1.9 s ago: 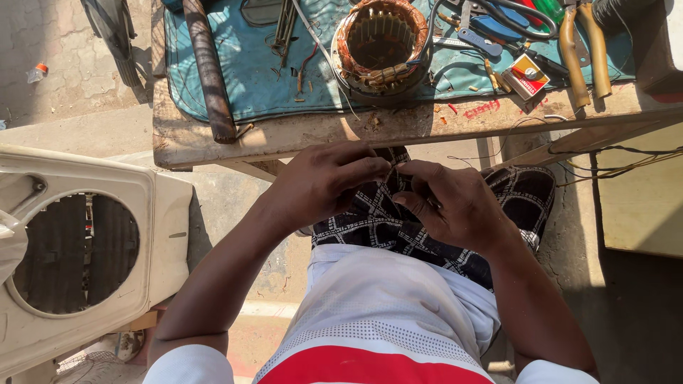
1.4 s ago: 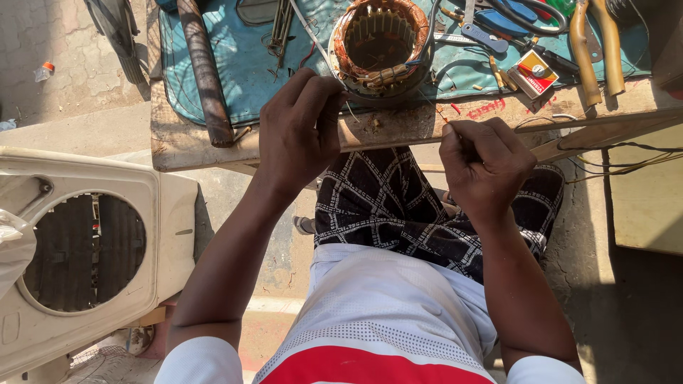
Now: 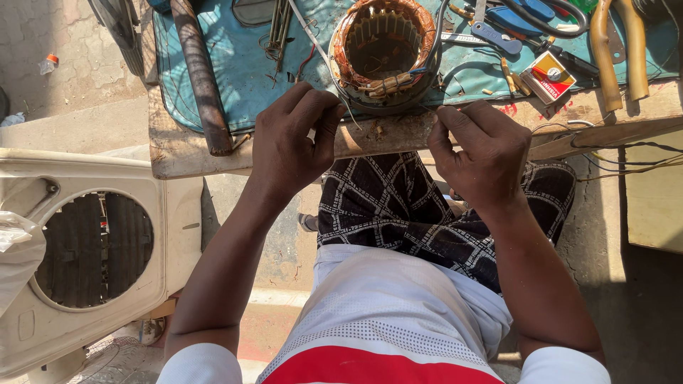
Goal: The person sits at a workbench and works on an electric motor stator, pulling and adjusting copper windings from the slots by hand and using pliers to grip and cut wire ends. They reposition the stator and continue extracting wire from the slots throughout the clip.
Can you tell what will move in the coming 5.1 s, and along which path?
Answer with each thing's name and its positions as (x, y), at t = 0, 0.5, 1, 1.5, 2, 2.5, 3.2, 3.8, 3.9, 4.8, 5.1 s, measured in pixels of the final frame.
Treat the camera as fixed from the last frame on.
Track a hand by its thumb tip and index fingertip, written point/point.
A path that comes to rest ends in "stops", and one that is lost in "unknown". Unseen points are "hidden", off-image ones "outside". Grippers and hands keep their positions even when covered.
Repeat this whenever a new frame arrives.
thin dark binding thread: (429, 108) (424, 110) (418, 118) (420, 115) (424, 152) (410, 148) (431, 105) (413, 102) (413, 101) (399, 95) (400, 96)
left hand: (341, 109)/(336, 111) (343, 102)/(337, 107) (341, 105)/(335, 108) (340, 105)/(334, 110) (365, 168)/(398, 135) (395, 154)/(399, 141) (368, 105)/(361, 98) (358, 100)/(346, 86) (357, 99)/(344, 85) (354, 66)/(377, 71) (368, 63)/(398, 66)
right hand: (439, 118)/(439, 113) (434, 119)/(438, 115) (430, 132)/(432, 128) (429, 124)/(434, 122) (435, 153)/(439, 150) (421, 162)/(421, 144) (447, 122)/(451, 124) (418, 110)/(423, 109) (418, 107)/(422, 107) (406, 102)/(410, 98) (405, 104)/(411, 98)

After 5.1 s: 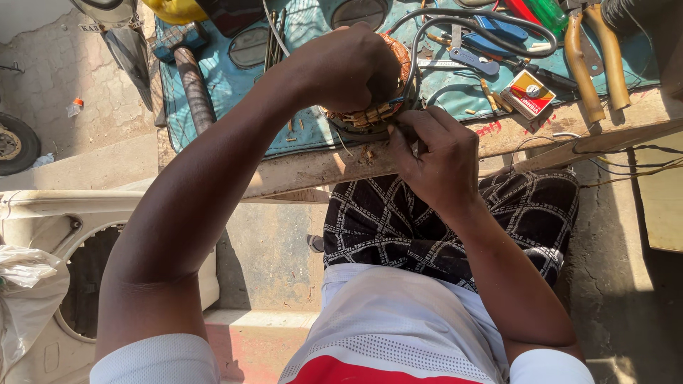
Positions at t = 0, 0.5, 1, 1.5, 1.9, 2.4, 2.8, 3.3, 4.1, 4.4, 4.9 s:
thin dark binding thread: (391, 119) (391, 115) (393, 110) (405, 114) (400, 89) (401, 83) (401, 90) (401, 92) (398, 91) (402, 92) (413, 124)
left hand: (359, 90)/(388, 91) (373, 82)/(364, 80) (372, 70)/(367, 70) (384, 84)/(374, 84) (393, 83)/(387, 83) (399, 90)/(399, 85) (401, 98)/(379, 82) (403, 100)/(382, 84) (389, 128)/(392, 104) (403, 143)/(398, 135) (406, 142)/(408, 130)
right hand: (395, 126)/(400, 120) (402, 128)/(404, 128) (407, 125)/(407, 123) (421, 122)/(423, 119) (430, 102)/(402, 91) (410, 90)/(402, 68) (416, 92)/(405, 82) (439, 103)/(405, 93) (417, 90)/(408, 84) (411, 61)/(411, 59) (424, 112)/(413, 115)

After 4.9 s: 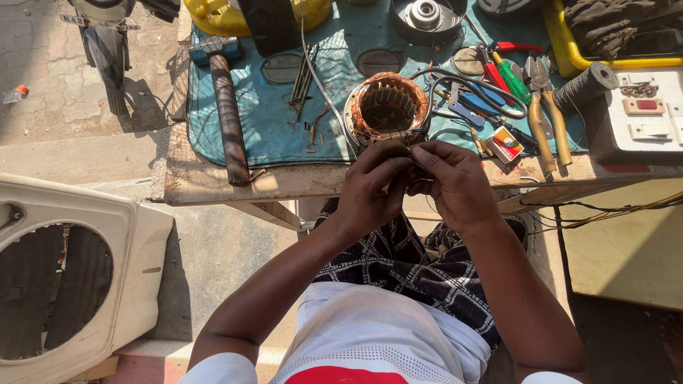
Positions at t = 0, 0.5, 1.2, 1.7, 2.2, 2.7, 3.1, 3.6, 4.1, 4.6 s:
thin dark binding thread: (413, 158) (402, 145) (415, 127) (410, 134) (415, 128) (409, 131) (409, 127) (415, 127) (411, 120) (403, 120)
left hand: (408, 171)/(412, 161) (388, 129)/(375, 134) (405, 122)/(384, 121) (404, 118)/(395, 114) (407, 96)/(393, 109) (386, 138)/(383, 127) (403, 123)/(392, 118) (405, 122)/(389, 133) (411, 125)/(417, 125) (393, 148)/(402, 118)
right hand: (422, 150)/(411, 151) (409, 164)/(405, 154) (437, 130)/(424, 136) (419, 137)/(411, 148) (434, 142)/(422, 147) (433, 126)/(421, 138) (423, 126)/(420, 140) (425, 133)/(420, 137) (433, 125)/(414, 120) (407, 117)/(408, 114)

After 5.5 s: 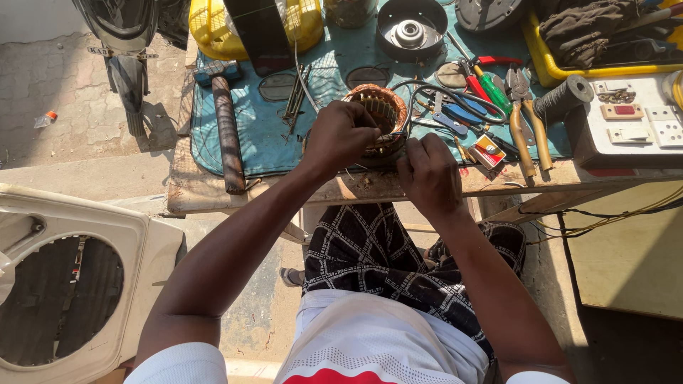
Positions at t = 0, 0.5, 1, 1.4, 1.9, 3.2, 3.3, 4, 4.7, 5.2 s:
left hand: (378, 134)/(375, 134) (380, 129)/(376, 131) (374, 129)/(367, 137) (383, 125)/(367, 131) (384, 133)/(392, 134) (392, 139)/(391, 141) (393, 140)/(391, 142) (380, 126)/(378, 126) (384, 131)/(375, 135) (389, 124)/(380, 135)
right hand: (403, 154)/(408, 146) (409, 143)/(403, 149) (401, 142)/(401, 151) (405, 142)/(403, 145) (412, 156)/(393, 146) (398, 145)/(394, 130) (398, 146)/(396, 132) (403, 141)/(399, 142) (401, 140)/(401, 144) (409, 139)/(406, 136)

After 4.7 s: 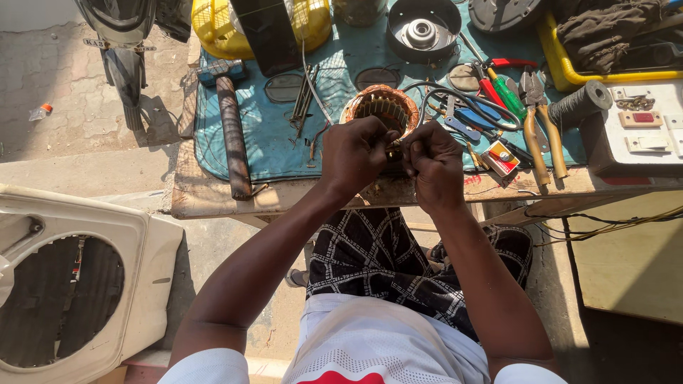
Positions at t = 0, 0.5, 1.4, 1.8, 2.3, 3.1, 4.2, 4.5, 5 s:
red-handled wire cutters: (489, 71) (489, 71) (489, 71) (489, 71) (489, 71) (492, 73) (577, 167) (405, 207) (404, 189)
thin dark binding thread: (399, 142) (408, 134) (408, 156) (408, 165) (418, 152) hidden hidden hidden hidden
left hand: (394, 133)/(384, 137) (399, 127)/(388, 137) (408, 173)/(408, 154) (419, 238)/(427, 219) (408, 154)/(414, 146) (413, 155)/(413, 146) (403, 144)/(409, 143) (404, 143)/(414, 144) (389, 150)/(410, 151)
right hand: (410, 143)/(411, 147) (420, 142)/(417, 139) (412, 146)/(404, 145) (415, 152)/(411, 152) (419, 160)/(418, 150) (491, 82)/(498, 77) (532, 211)/(532, 152) (418, 243)/(380, 210) (422, 218)/(383, 187)

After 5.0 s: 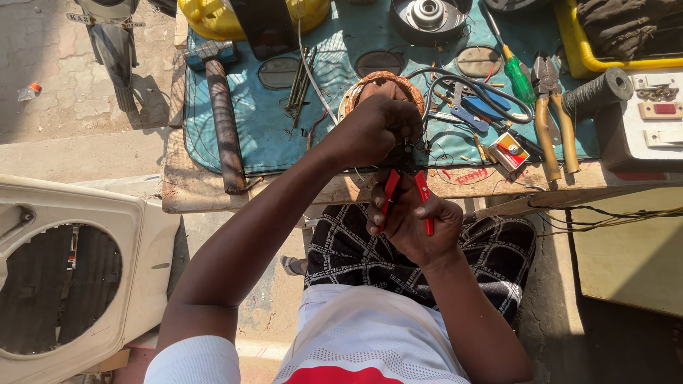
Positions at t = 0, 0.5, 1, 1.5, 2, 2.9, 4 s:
right hand: (423, 211)/(384, 179) (418, 198)/(386, 179) (420, 188)/(386, 180) (411, 183)/(393, 187) (397, 197)/(373, 178) (405, 200)/(376, 180) (407, 195)/(380, 181)

